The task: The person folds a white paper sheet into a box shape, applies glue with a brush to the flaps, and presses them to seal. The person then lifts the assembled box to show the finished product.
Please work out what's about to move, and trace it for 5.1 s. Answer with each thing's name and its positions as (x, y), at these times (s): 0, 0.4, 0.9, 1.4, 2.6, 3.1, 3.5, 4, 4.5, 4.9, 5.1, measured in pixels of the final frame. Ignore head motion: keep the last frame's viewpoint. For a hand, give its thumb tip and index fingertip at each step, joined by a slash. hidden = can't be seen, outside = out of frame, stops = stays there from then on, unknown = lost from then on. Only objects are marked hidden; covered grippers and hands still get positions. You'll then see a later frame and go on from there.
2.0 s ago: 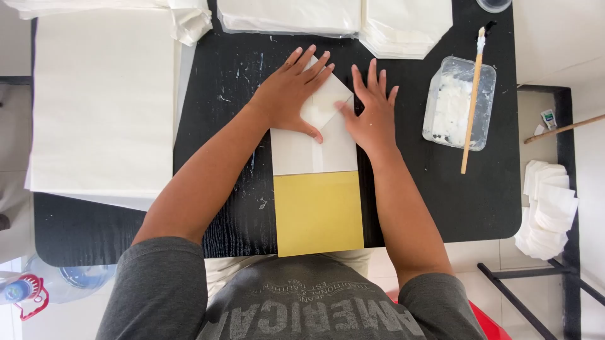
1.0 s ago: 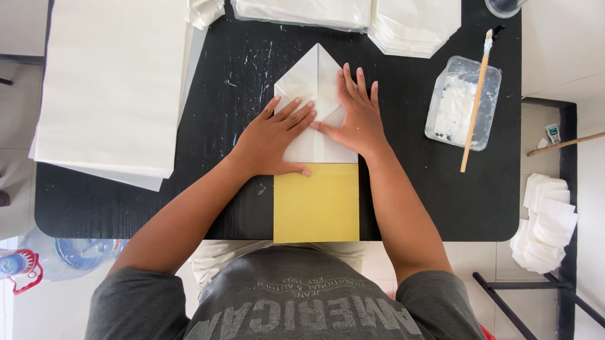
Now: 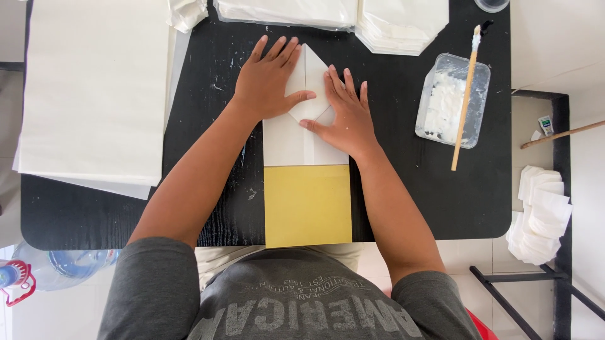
left hand: (314, 94)/(298, 46) (335, 96)/(328, 61) (320, 98)/(323, 57) (312, 172)/(315, 134) (294, 120)/(300, 109) (300, 129)/(308, 111) (300, 117)/(304, 111) (300, 106)/(298, 92) (300, 102)/(291, 102) (294, 112)/(294, 109) (295, 113)/(297, 110)
right hand: (302, 120)/(325, 72) (303, 121)/(325, 70) (301, 125)/(327, 72) (329, 102)/(324, 78) (304, 122)/(303, 122) (302, 130)/(301, 131) (302, 113)/(301, 116) (301, 93)/(302, 98) (303, 89)/(305, 81) (320, 96)/(338, 82) (309, 97)/(338, 87)

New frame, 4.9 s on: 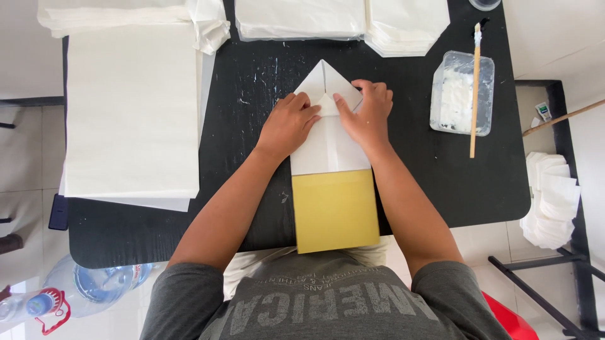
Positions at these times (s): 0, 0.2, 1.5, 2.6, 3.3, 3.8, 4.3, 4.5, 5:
white paper bag with yellow card insert: (331, 156) (328, 157) (333, 150) (333, 143) (330, 141) (337, 146) (342, 160) stops
left hand: (317, 116)/(315, 114) (318, 117)/(318, 115) (319, 100)/(296, 61) (325, 91)/(311, 73) (317, 90)/(301, 71) (326, 103)/(312, 79) (332, 93)/(323, 93) (341, 88)/(330, 94) (351, 82)/(340, 84)
right hand: (339, 99)/(355, 85) (329, 102)/(355, 90) (345, 101)/(361, 61) (343, 86)/(363, 56) (340, 95)/(359, 54) (343, 94)/(361, 62) (333, 105)/(347, 92) (330, 107)/(356, 101) (330, 106)/(355, 103)

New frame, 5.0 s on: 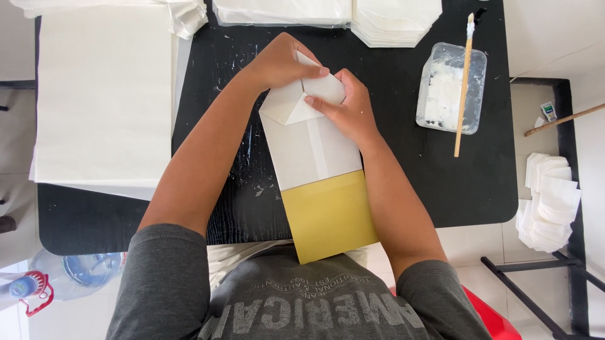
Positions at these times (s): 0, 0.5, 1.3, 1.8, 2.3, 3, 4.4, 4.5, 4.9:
left hand: (328, 72)/(318, 74) (301, 71)/(299, 75) (290, 77)/(296, 82) (314, 69)/(315, 61) (313, 82)/(321, 75) (317, 98)/(321, 88) (306, 94)/(304, 67) (306, 96)/(303, 70) (304, 94)/(304, 78)
right hand: (305, 97)/(333, 95) (309, 94)/(336, 94) (307, 96)/(332, 95) (305, 95)/(330, 92) (309, 94)/(327, 87) (313, 93)/(329, 86) (317, 78)/(342, 95) (315, 80)/(340, 94) (310, 86)/(330, 90)

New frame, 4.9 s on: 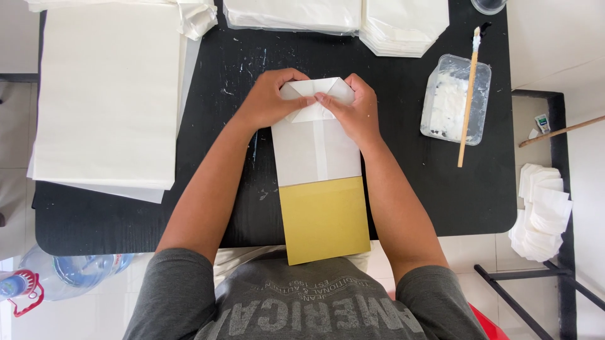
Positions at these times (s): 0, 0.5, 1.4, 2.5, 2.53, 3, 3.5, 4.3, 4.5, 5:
white paper bag with yellow card insert: (320, 167) (321, 169) (325, 165) (326, 158) (325, 158) (325, 154) (320, 153) stops
wooden-handled glue brush: (468, 97) (468, 97) (468, 97) (468, 97) (468, 97) (468, 97) (468, 97) (468, 99) (467, 97) (537, 125)
left hand: (313, 101)/(313, 84) (317, 80)/(311, 93) (309, 93)/(304, 88) (320, 97)/(304, 62) (321, 99)/(305, 66) (320, 109)/(311, 93) (305, 105)/(303, 94) stops
right hand: (318, 92)/(338, 96) (315, 96)/(347, 102) (323, 89)/(342, 94) (334, 80)/(348, 84) (339, 77)/(350, 83) (359, 67)/(359, 72) (379, 69)/(385, 65) (467, 124)/(458, 117) (468, 126)/(453, 117) (528, 117)/(529, 117)

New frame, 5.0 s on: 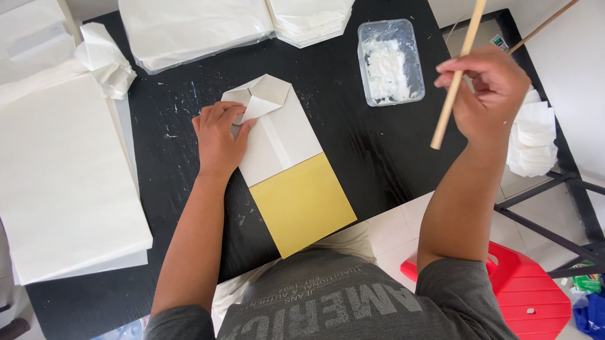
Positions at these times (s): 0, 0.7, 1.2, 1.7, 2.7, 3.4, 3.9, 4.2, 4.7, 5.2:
wooden-handled glue brush: (460, 66) (456, 58) (482, 52) (439, 32) (335, 56) (320, 61) (320, 60) (324, 60) stops
left hand: (251, 121)/(245, 111) (252, 122)/(244, 113) (251, 122)/(244, 113) (235, 112)/(239, 103) (297, 145)/(276, 117) (302, 147)/(290, 123) (305, 148)/(291, 123) (309, 151)/(294, 122) (309, 152)/(297, 126) (310, 151)/(298, 127)
right hand: (445, 65)/(446, 64) (438, 55)/(441, 51) (452, 49)/(452, 40) (450, 25)/(451, 5) (307, 63)/(315, 58) (284, 76)/(292, 69) (284, 74)/(294, 69) (288, 71)/(298, 66) (285, 76)/(292, 67) (287, 81)/(290, 69)

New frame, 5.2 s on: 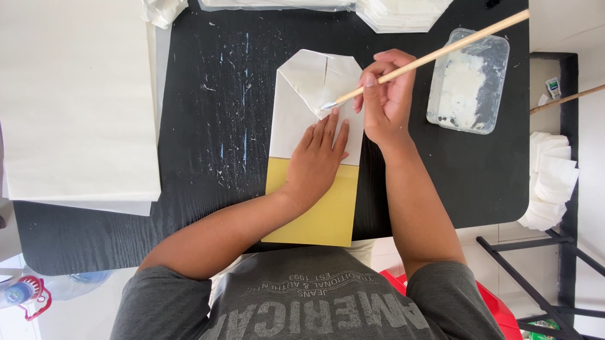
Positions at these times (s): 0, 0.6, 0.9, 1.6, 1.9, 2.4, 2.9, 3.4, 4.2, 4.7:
wooden-handled glue brush: (423, 61) (425, 58) (423, 52) (425, 57) (410, 61) (454, 50) (407, 60) (411, 59) (423, 54) (417, 54)
left hand: (348, 150)/(345, 123) (347, 151)/(346, 121) (348, 152)/(346, 122) (348, 151)/(346, 121) (347, 151)/(346, 121) (356, 155)/(346, 144) (316, 113)/(323, 100) stops
right hand: (367, 76)/(376, 62) (368, 76)/(390, 30) (372, 77)/(396, 27) (372, 76)/(372, 51) (360, 75)/(358, 52) (418, 53)/(418, 43) (395, 54)/(395, 49) (398, 54)/(401, 50) (393, 58)/(397, 50) (391, 58)/(394, 54)

